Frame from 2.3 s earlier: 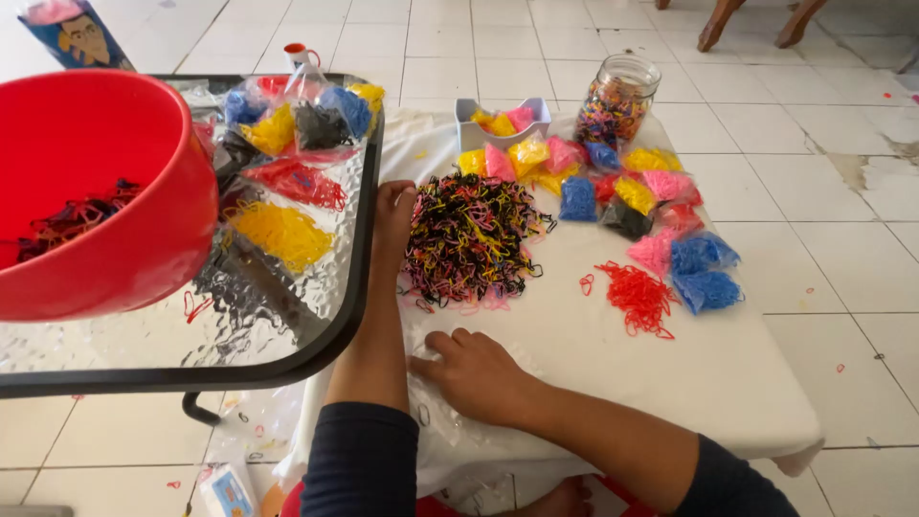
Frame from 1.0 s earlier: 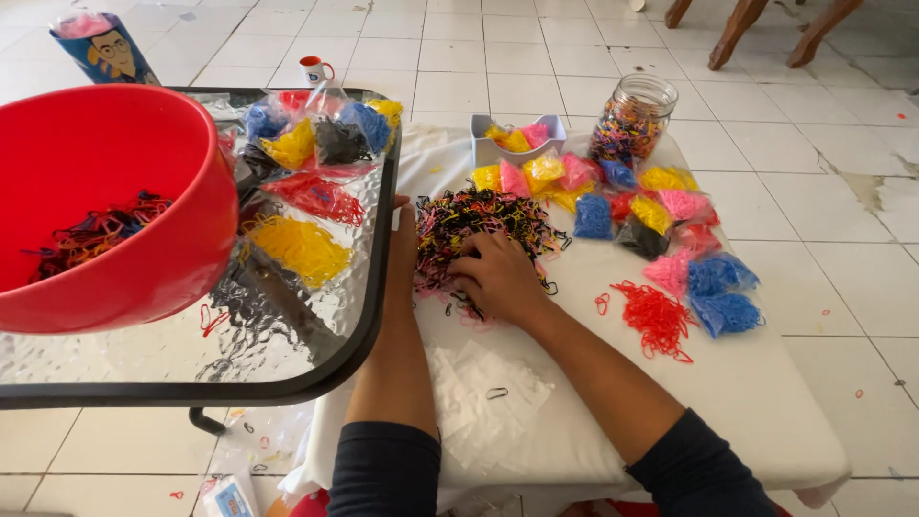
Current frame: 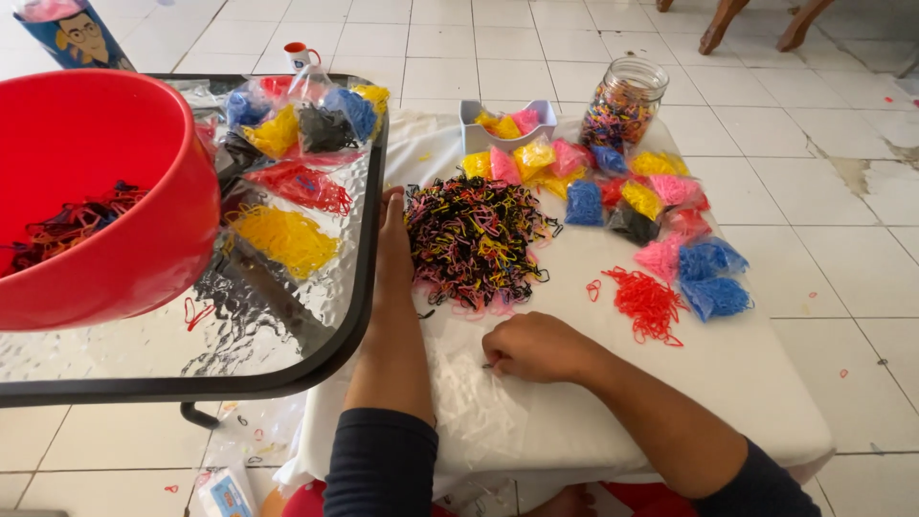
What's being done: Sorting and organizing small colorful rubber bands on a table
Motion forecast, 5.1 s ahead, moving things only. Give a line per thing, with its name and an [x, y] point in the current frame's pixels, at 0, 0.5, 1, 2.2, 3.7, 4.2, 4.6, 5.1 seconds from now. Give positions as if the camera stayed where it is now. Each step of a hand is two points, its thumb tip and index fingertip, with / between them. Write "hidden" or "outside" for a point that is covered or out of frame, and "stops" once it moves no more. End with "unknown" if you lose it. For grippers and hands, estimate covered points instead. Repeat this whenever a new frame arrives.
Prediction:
small clear plastic bag: hidden [503, 353] [501, 346] [501, 285] [476, 199] [476, 202] [491, 189] [490, 204]
left hand: [400, 195]/[403, 188] [402, 195]/[404, 188] [403, 193]/[405, 185] [401, 196]/[402, 188] [452, 190]/[447, 185] [457, 188]/[445, 191] [433, 176]/[441, 170] [403, 181]/[408, 176]
right hand: [502, 372]/[502, 366] [534, 360]/[540, 352] [514, 350]/[522, 334] [529, 287]/[528, 278] [494, 207]/[510, 170] [494, 194]/[496, 156] [496, 189]/[500, 184] [498, 200]/[502, 183]

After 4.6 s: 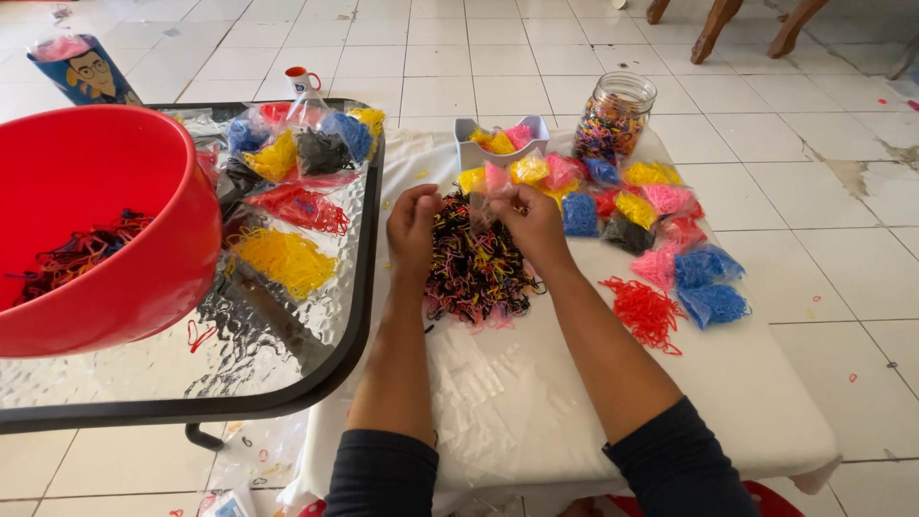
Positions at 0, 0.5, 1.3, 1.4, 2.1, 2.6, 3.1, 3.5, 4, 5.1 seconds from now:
left hand: [428, 196]/[436, 190] [400, 202]/[405, 196] [375, 210]/[386, 198] [374, 209]/[386, 197] [360, 233]/[371, 209] [369, 237]/[376, 210] [363, 224]/[381, 204] [381, 208]/[389, 196] [377, 215]/[389, 203] [408, 215]/[405, 205]
right hand: [490, 206]/[494, 200] [492, 216]/[495, 200] [469, 357]/[447, 317] [472, 337]/[460, 308] [415, 323]/[402, 308] [439, 257]/[440, 249] [427, 283]/[432, 284] [431, 274]/[443, 273] [446, 441]/[434, 416] [484, 260]/[480, 253]

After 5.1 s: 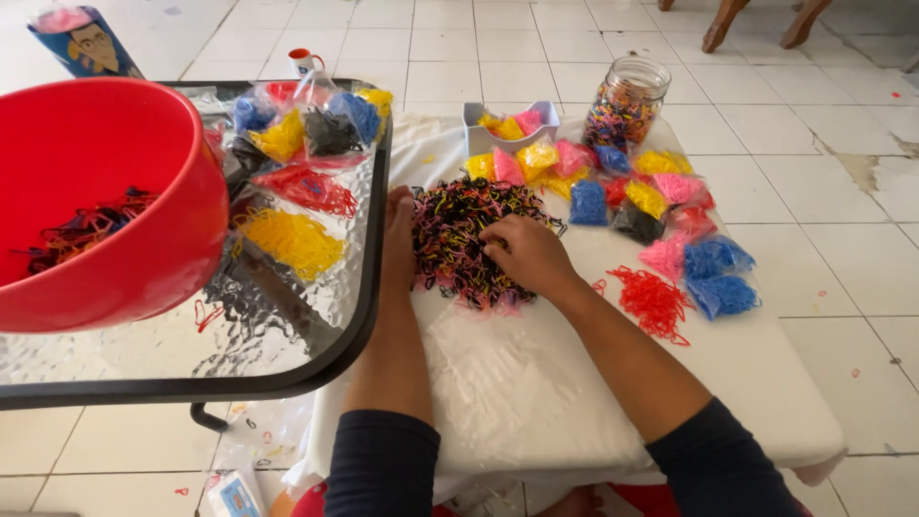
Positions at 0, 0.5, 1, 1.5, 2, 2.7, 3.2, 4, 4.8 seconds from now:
left hand: [412, 200]/[408, 190] [464, 206]/[434, 172] [472, 223]/[460, 192] [462, 211]/[457, 182] [462, 205]/[446, 193] [473, 204]/[446, 213] [460, 206]/[445, 211] [456, 189]/[443, 193] [464, 219]/[461, 215]
right hand: [489, 248]/[485, 240] [489, 248]/[489, 244] [478, 197]/[475, 195] [496, 194]/[488, 177] [483, 210]/[480, 200] [483, 193]/[477, 187] [463, 218]/[461, 212] [493, 196]/[489, 192] [492, 200]/[488, 184]

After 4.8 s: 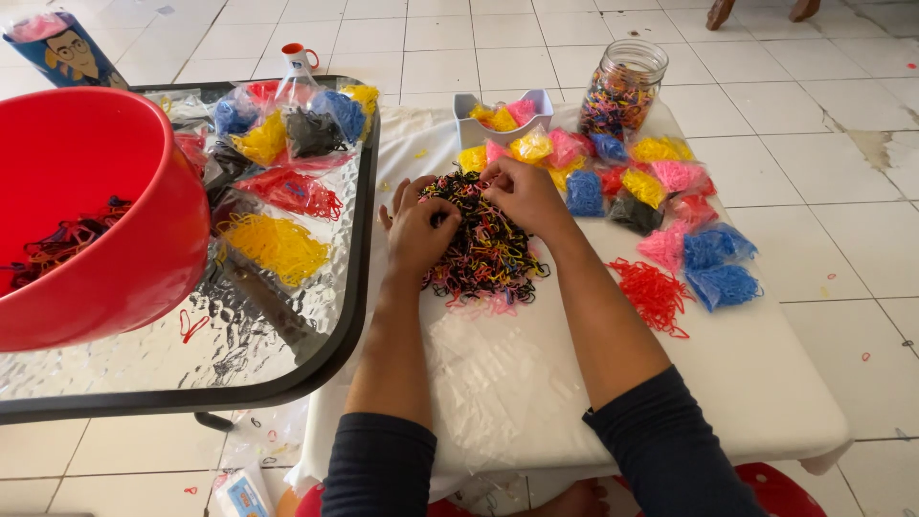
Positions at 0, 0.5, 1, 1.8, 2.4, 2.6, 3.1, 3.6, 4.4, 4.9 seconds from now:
left hand: [460, 220]/[457, 217] [459, 199]/[460, 201] [443, 192]/[446, 183] [466, 205]/[431, 185] [503, 270]/[476, 191] [491, 258]/[472, 199] [462, 227]/[457, 196] [463, 201]/[451, 173] [489, 213]/[483, 191] [487, 205]/[480, 201]
right hand: [489, 200]/[484, 184] [467, 215]/[460, 197] [551, 227]/[550, 222] [617, 278]/[617, 271] [548, 248]/[546, 248] [529, 242]/[525, 241] [488, 212]/[484, 196] [499, 200]/[483, 185] [498, 198]/[494, 190] [492, 202]/[487, 196]

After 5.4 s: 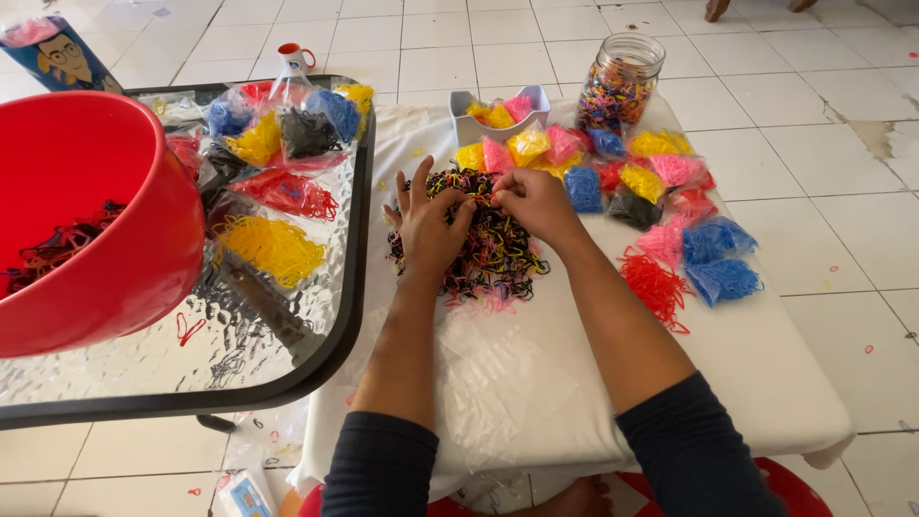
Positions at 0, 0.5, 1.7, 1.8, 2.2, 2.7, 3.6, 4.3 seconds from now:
left hand: [472, 203]/[467, 203] [475, 205]/[472, 205] [427, 188]/[421, 184] [424, 189]/[418, 184] [482, 200]/[434, 165] [471, 234]/[454, 195] [466, 218]/[451, 210] [470, 223]/[445, 197]
right hand: [498, 198]/[493, 194] [488, 210]/[481, 203] [607, 250]/[607, 248] [578, 245]/[575, 242] [527, 253]/[524, 259] [480, 234]/[474, 206] [488, 207]/[488, 203] [470, 214]/[466, 210]

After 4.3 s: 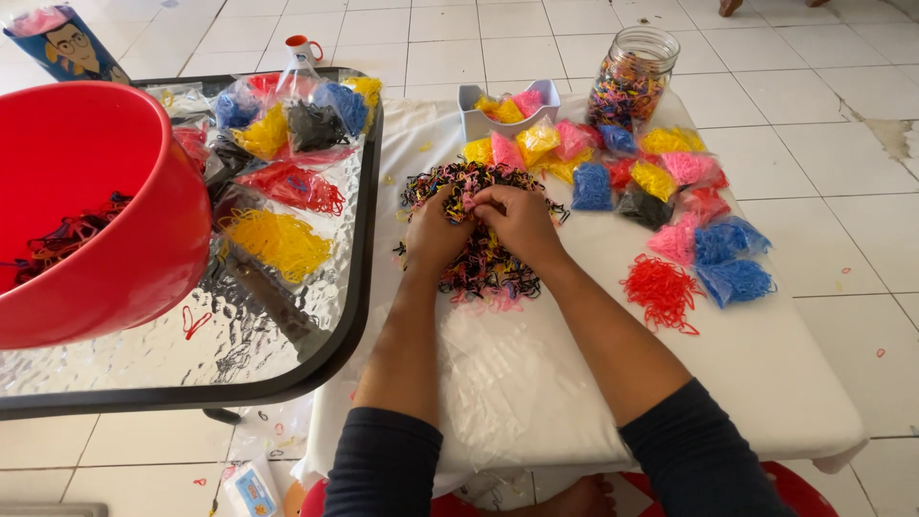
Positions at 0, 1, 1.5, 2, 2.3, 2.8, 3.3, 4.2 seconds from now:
left hand: [477, 217]/[451, 191] [525, 243]/[527, 195] [495, 243]/[512, 217] [500, 219]/[498, 178] [513, 206]/[523, 175] [489, 199]/[458, 167] [495, 234]/[456, 187] [469, 201]/[452, 180]
right hand: [477, 208]/[472, 204] [635, 256]/[628, 253] [608, 252]/[604, 246] [612, 257]/[611, 259] [594, 238]/[590, 235] [585, 245]/[582, 243] [549, 227]/[546, 231] [522, 183]/[512, 171]

